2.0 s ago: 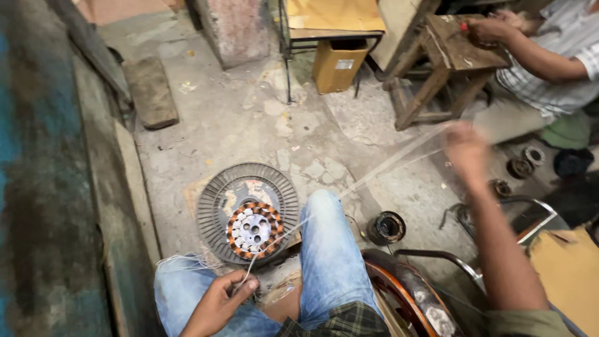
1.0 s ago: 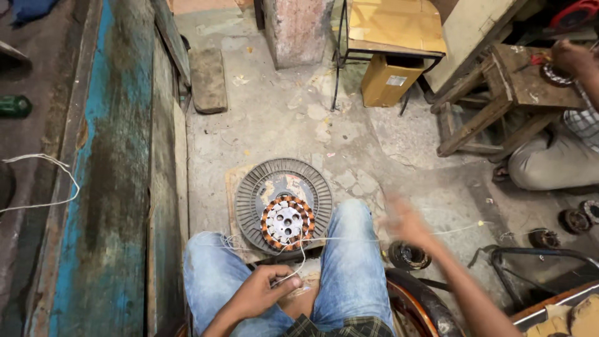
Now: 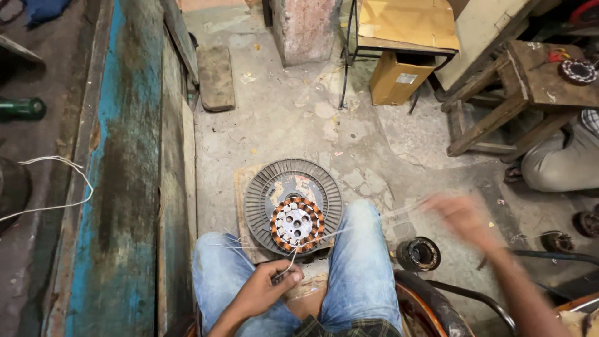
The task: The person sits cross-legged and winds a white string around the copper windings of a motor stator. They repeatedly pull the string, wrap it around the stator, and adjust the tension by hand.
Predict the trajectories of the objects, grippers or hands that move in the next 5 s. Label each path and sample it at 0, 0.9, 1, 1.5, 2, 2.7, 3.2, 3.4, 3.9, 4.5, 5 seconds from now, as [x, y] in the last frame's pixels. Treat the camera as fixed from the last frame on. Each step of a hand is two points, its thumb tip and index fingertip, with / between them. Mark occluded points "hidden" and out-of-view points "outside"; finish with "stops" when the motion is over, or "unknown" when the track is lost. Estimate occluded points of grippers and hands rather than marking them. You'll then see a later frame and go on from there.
white string: [342, 230] [393, 229] [371, 232] [379, 214] [301, 253] [317, 244] [305, 236] [303, 238] [306, 238] [336, 241] [343, 284]
left hand: [301, 277]/[302, 278] [307, 280]/[307, 286] [309, 282]/[309, 287] [299, 272]/[306, 265] [297, 263]/[307, 263] [290, 241]/[287, 220] [302, 259]/[299, 239] [303, 259]/[299, 238] [311, 260]/[307, 243] stops
right hand: [440, 218]/[433, 211] [529, 188]/[535, 178] [443, 205]/[439, 194] [465, 186]/[459, 181] [318, 265]/[312, 253] [325, 262]/[324, 256] [315, 243]/[313, 239] [307, 237]/[313, 231] [306, 235]/[311, 228] [343, 222]/[344, 213] outside

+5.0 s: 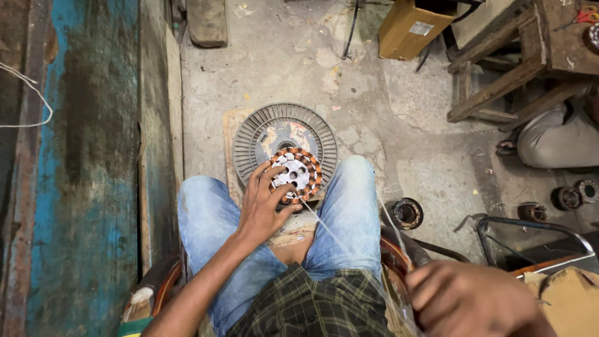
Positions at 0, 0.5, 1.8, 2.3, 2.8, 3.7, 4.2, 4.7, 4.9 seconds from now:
white string: [329, 231] [303, 219] [293, 205] [290, 217] [290, 218] [296, 221] [309, 222] stops
left hand: [300, 209]/[290, 189] [295, 206]/[290, 186] [287, 205]/[245, 165] [285, 207]/[236, 177] [284, 207]/[250, 177] [280, 207]/[280, 185] [298, 248]/[298, 231] [294, 247]/[285, 244] [291, 253]/[291, 242]
right hand: [424, 322]/[435, 309] [302, 233]/[298, 229] [288, 234]/[288, 233] [289, 231]/[293, 227] [289, 230]/[296, 227] [299, 235]/[306, 232] [339, 205]/[334, 212] [355, 204]/[358, 201] [358, 202]/[363, 198]

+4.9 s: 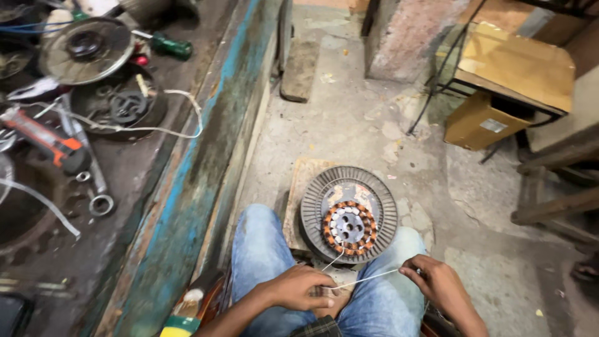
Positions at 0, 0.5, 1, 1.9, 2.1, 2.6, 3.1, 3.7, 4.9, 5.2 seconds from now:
white string: [354, 282] [346, 257] [317, 221] [326, 235] [329, 243] [323, 249] [312, 226] [303, 222] [326, 251] [330, 243]
left hand: [329, 303]/[331, 292] [329, 278]/[328, 249] [247, 201]/[241, 195] [330, 292]/[331, 261] [279, 231]/[290, 235] [333, 287]/[339, 284] [331, 289]/[323, 243] [326, 288]/[334, 264] [317, 268]/[317, 245] [267, 234]/[275, 228]
right hand: [404, 274]/[410, 272] [378, 292]/[376, 287] [419, 255]/[420, 251] [358, 290]/[359, 285] [391, 270]/[387, 265] [357, 294]/[359, 288] [353, 294]/[353, 292] [353, 297]/[355, 294] [360, 293]/[360, 288] [396, 269]/[395, 267]

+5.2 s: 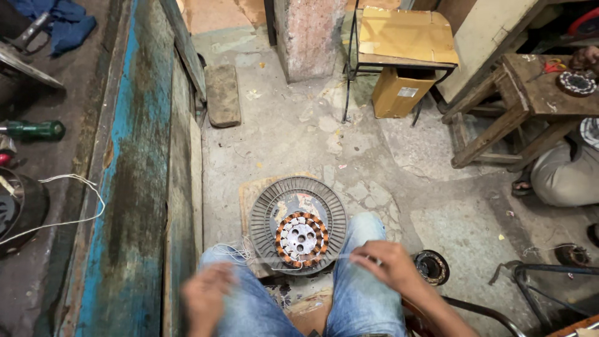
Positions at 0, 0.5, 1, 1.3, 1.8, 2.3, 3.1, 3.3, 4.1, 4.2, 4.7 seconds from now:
white string: [285, 259] [255, 257] [306, 259] [334, 284] [284, 269] [288, 270] [293, 275] [299, 268] [291, 271] stops
left hand: [223, 276]/[229, 266] [302, 307]/[308, 308] [243, 279]/[253, 288] [289, 302]/[286, 302] [312, 303]/[310, 297] [301, 287]/[299, 281] [292, 281]/[289, 280] [289, 280]/[285, 279] [307, 301]/[301, 296] [308, 303]/[302, 299] [302, 297]/[297, 294]
right hand: [352, 260]/[352, 258] [329, 293]/[327, 288] [376, 236]/[376, 229] [389, 219]/[383, 215] [322, 308]/[318, 300] [330, 281]/[331, 273] [321, 286]/[322, 281] [319, 286]/[320, 280] [328, 292]/[327, 284] [326, 294]/[326, 287] [320, 304]/[322, 299]

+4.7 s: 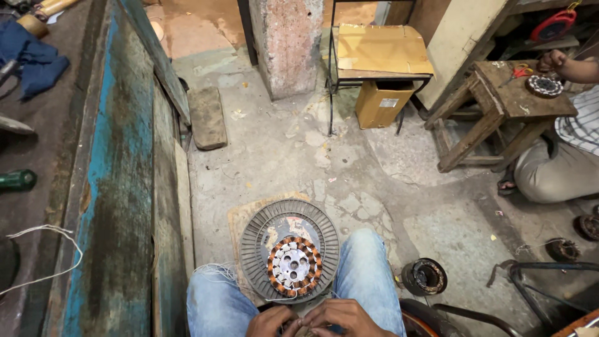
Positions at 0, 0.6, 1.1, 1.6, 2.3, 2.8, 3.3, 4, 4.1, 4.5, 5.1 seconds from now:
white string: [284, 299] [283, 293] [287, 300] [286, 288] [287, 292] [294, 290] [294, 292] [300, 291] [301, 292] [300, 287] [285, 314]
left hand: [299, 323]/[293, 320] [298, 331]/[294, 324] outside/[297, 335] [302, 328]/[297, 319] [305, 328]/[302, 320] [305, 317]/[300, 313] [298, 308]/[289, 274] [300, 303]/[294, 277] [300, 302]/[294, 277] [308, 302]/[306, 291] [298, 301]/[297, 294]
right hand: [315, 331]/[317, 326] [311, 336]/[310, 329] [314, 333]/[312, 326] [318, 330]/[317, 322] [321, 323]/[321, 316] [320, 322]/[322, 318] [316, 277]/[317, 273] [316, 270]/[316, 267] [314, 264]/[316, 263] [307, 271]/[310, 267] outside

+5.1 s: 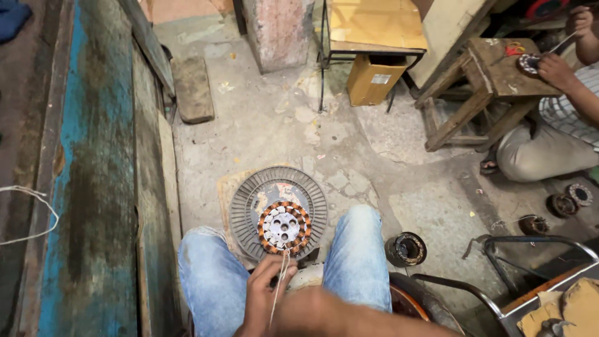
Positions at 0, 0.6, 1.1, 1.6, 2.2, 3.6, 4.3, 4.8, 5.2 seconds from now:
white string: [279, 281] [282, 277] [348, 231] [300, 248] [338, 242] [330, 246] [346, 238] [335, 231] [334, 240]
left hand: [292, 269]/[291, 263] [300, 303]/[302, 303] [206, 265]/[209, 271] [269, 276]/[268, 284] [259, 270]/[260, 275] [270, 274]/[271, 280] [274, 271]/[272, 275] [226, 257]/[224, 263] [260, 277]/[256, 284]
right hand: [288, 329]/[282, 319] [311, 288]/[298, 281] [537, 172]/[528, 173] [336, 276]/[340, 269] [411, 204]/[413, 184] [411, 193]/[420, 175] [374, 224]/[377, 201] [470, 189]/[457, 187] [351, 236]/[355, 202]

